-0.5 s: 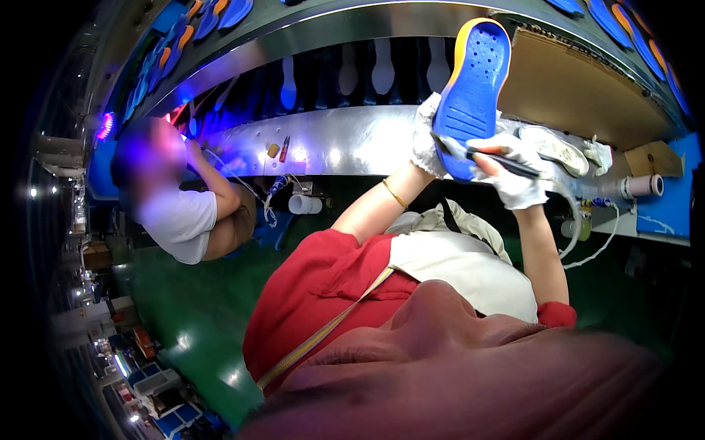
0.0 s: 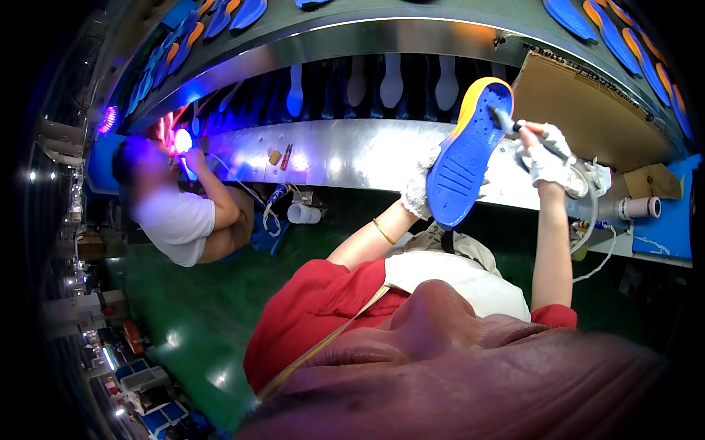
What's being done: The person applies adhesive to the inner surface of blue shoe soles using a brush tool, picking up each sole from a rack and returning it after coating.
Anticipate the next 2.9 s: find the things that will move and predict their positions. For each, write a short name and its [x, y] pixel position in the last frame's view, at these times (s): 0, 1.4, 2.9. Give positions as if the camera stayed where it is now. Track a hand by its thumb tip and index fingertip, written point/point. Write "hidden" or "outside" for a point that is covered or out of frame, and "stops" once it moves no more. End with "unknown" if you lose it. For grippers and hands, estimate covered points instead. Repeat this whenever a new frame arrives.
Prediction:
blue shoe sole with orange heel rim: [468, 152] [463, 152] [465, 98]
black glue brush with hose: [524, 135] [510, 149] [513, 200]
left hand: [435, 148]/[475, 150] [434, 144]/[468, 150] [425, 95]/[471, 99]
right hand: [520, 131]/[522, 125] [500, 147]/[508, 138] [514, 206]/[509, 200]

